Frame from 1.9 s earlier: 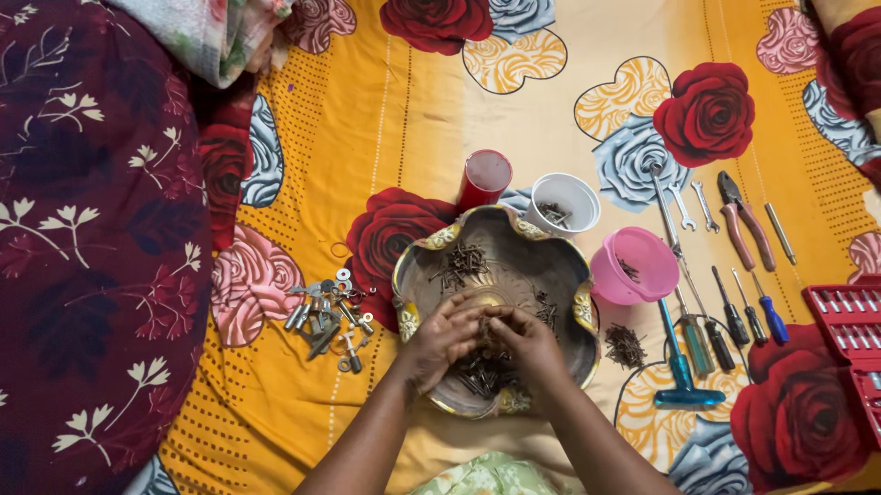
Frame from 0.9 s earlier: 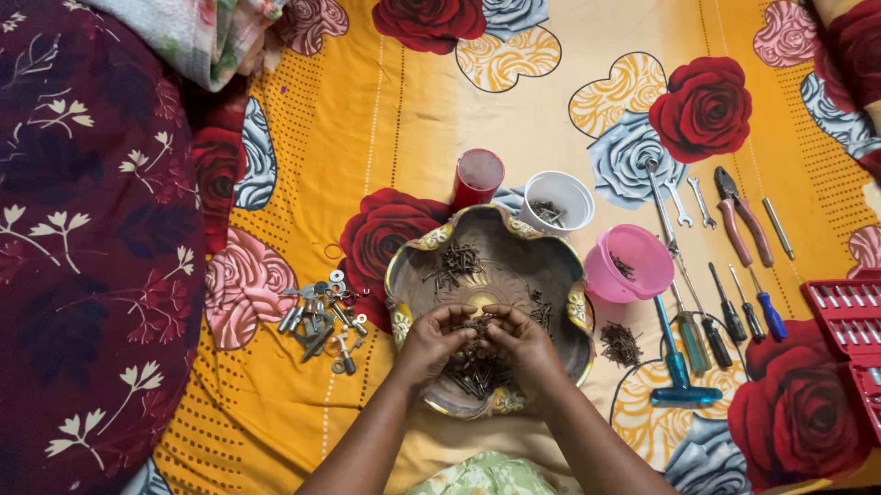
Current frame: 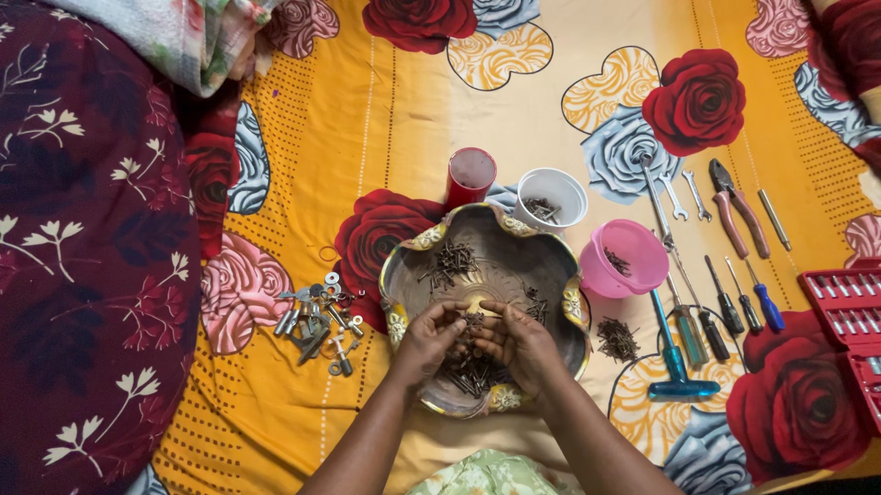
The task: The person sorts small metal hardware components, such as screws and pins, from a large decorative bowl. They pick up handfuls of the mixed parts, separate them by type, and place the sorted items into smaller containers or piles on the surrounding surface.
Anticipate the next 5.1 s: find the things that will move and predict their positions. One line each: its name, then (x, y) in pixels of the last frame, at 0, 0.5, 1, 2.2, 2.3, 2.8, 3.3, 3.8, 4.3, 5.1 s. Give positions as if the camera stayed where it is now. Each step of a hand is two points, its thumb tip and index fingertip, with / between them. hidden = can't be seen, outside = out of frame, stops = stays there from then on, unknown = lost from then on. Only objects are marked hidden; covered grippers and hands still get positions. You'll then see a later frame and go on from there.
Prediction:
left hand: (464, 324)/(468, 307) (466, 328)/(466, 301) (468, 334)/(469, 304) (473, 340)/(472, 309) (476, 345)/(475, 311) (471, 339)/(475, 314) (471, 334)/(478, 315) (467, 327)/(474, 314) stops
right hand: (511, 307)/(486, 305) (502, 310)/(483, 304) (489, 323)/(483, 310) (493, 318)/(479, 321) (491, 316)/(483, 323) (500, 311)/(488, 315) (522, 295)/(486, 306) (496, 316)/(482, 313) (495, 321)/(489, 313) (506, 311)/(485, 312)

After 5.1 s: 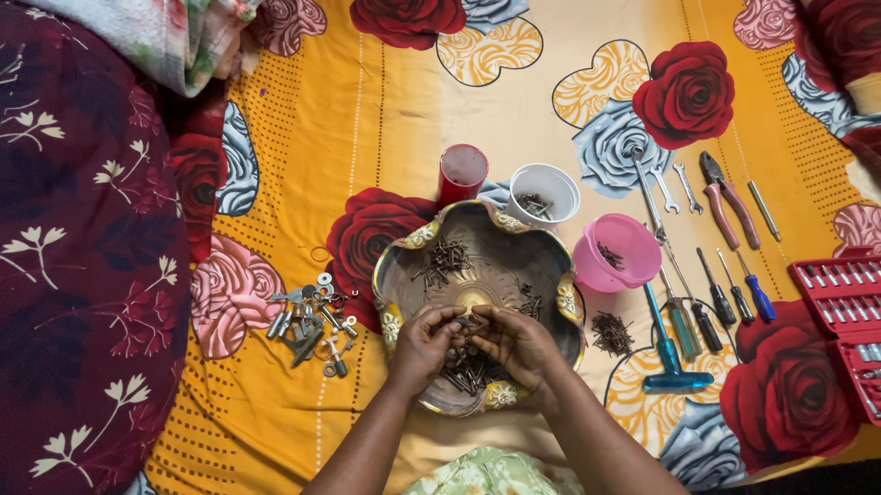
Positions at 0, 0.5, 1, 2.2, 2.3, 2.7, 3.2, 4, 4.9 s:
left hand: (458, 324)/(464, 310) (465, 332)/(463, 313) (462, 334)/(459, 315) (465, 338)/(461, 302) (462, 338)/(459, 304) (465, 340)/(462, 303) (467, 338)/(455, 296) (464, 336)/(455, 296) (459, 342)/(467, 324)
right hand: (498, 309)/(477, 310) (483, 322)/(475, 319) (485, 321)/(476, 322) (480, 330)/(469, 323) (480, 329)/(470, 323) (480, 322)/(466, 322) (497, 318)/(489, 318) (511, 303)/(488, 303) (519, 296)/(487, 302)

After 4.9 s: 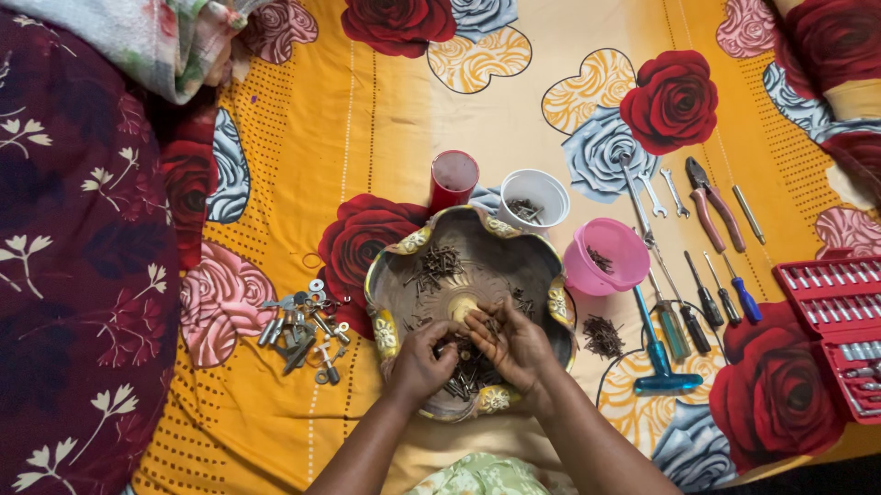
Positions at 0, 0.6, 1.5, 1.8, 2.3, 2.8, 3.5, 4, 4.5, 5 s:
bunch of small dark nails: (493, 327) (626, 323) (602, 334) stops
handful of mixed screws and nails: (445, 344) (445, 341) (443, 340) (447, 337) (444, 334) (441, 332) (438, 329) (437, 326) (446, 326) (457, 332)
left hand: (451, 346)/(459, 328) (461, 343)/(466, 329) (457, 338)/(457, 320) (450, 340)/(458, 313) (454, 349)/(452, 300) (451, 337)/(435, 296) (442, 331)/(431, 295) (440, 327)/(432, 295) (450, 339)/(452, 303) (473, 352)/(461, 303)
right hand: (511, 299)/(479, 305) (666, 306)/(626, 297) (692, 321)/(664, 309) (546, 324)/(543, 314) (455, 358)/(449, 339) (533, 310)/(524, 304) (501, 343)/(508, 341) (497, 343)/(496, 333) (501, 327)/(500, 315) (478, 342)/(473, 316)

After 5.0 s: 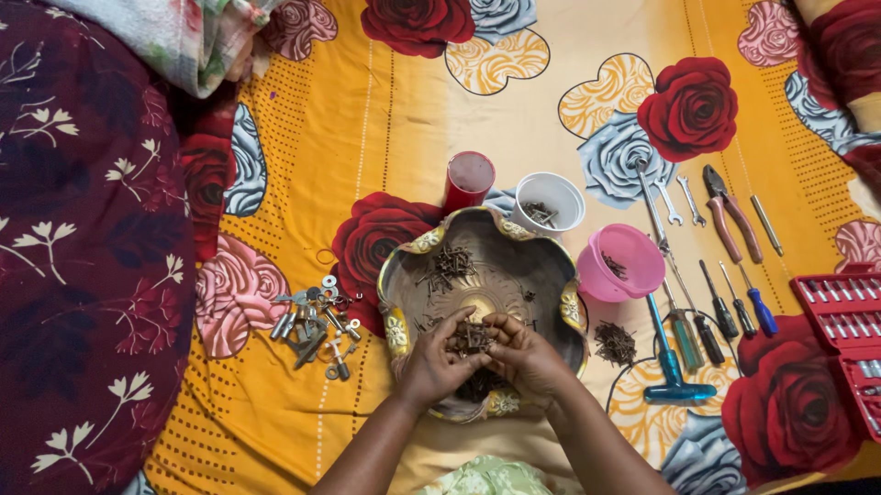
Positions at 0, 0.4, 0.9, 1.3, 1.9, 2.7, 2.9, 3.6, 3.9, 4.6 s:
left hand: (486, 357)/(474, 308) (477, 349)/(467, 301) (480, 350)/(465, 296) (475, 340)/(468, 303) (469, 343)/(461, 293) (468, 342)/(464, 316) (467, 344)/(465, 317) (474, 339)/(464, 316) (472, 336)/(464, 315) (467, 339)/(456, 320)
right hand: (490, 347)/(486, 321) (492, 342)/(486, 323) (491, 331)/(487, 324) (490, 334)/(485, 324) (485, 337)/(483, 318) (497, 331)/(489, 315) (490, 330)/(483, 324) (490, 328)/(484, 324) (497, 324)/(491, 322) (504, 319)/(500, 313)

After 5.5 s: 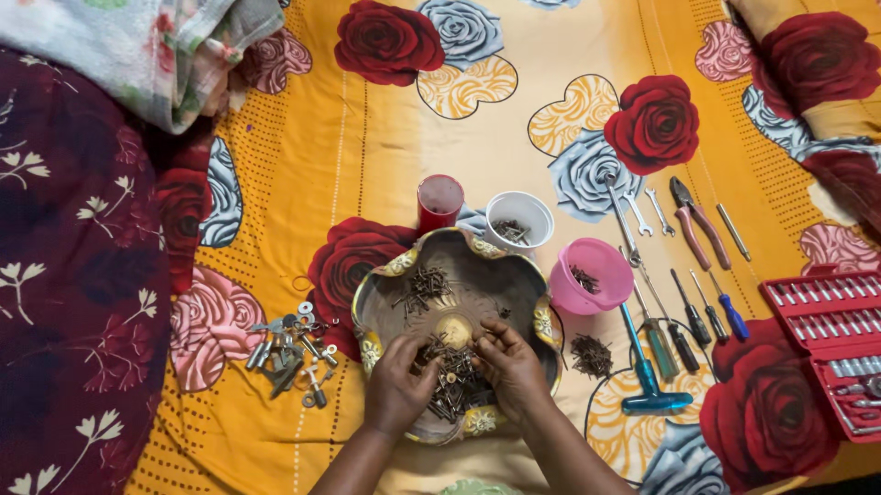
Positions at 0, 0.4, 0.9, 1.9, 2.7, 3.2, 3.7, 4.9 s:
right hand: (484, 342)/(485, 325) (484, 344)/(482, 332) (484, 347)/(488, 334) (491, 341)/(488, 329) (475, 316)/(471, 298) (456, 354)/(455, 333) (472, 338)/(469, 321) (462, 345)/(453, 327)

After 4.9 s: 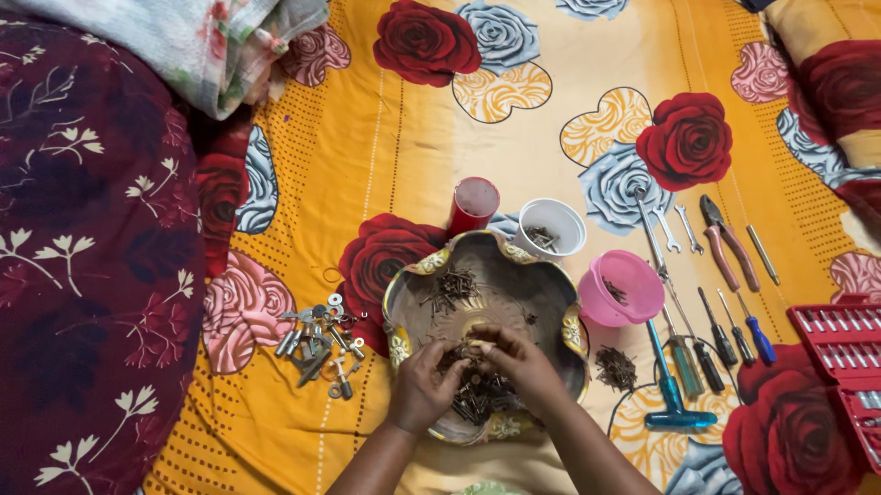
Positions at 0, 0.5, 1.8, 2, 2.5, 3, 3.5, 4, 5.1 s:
handful of mixed screws and nails: (464, 352) (460, 356) (449, 354) (446, 355) (444, 357) (444, 352) (444, 358) (444, 363) (450, 355)
left hand: (463, 362)/(454, 349) (460, 360)/(453, 343) (457, 358)/(448, 341) (456, 358)/(447, 341) (457, 361)/(447, 342) (453, 360)/(447, 334) (453, 363)/(447, 340) (455, 370)/(447, 345) (447, 364)/(438, 325)
right hand: (486, 350)/(476, 332) (478, 358)/(478, 349) (511, 354)/(500, 356) (499, 378)/(500, 370) (506, 373)/(514, 351) (522, 367)/(531, 344) (529, 365)/(526, 358) (558, 303)/(558, 289) (468, 360)/(460, 343)

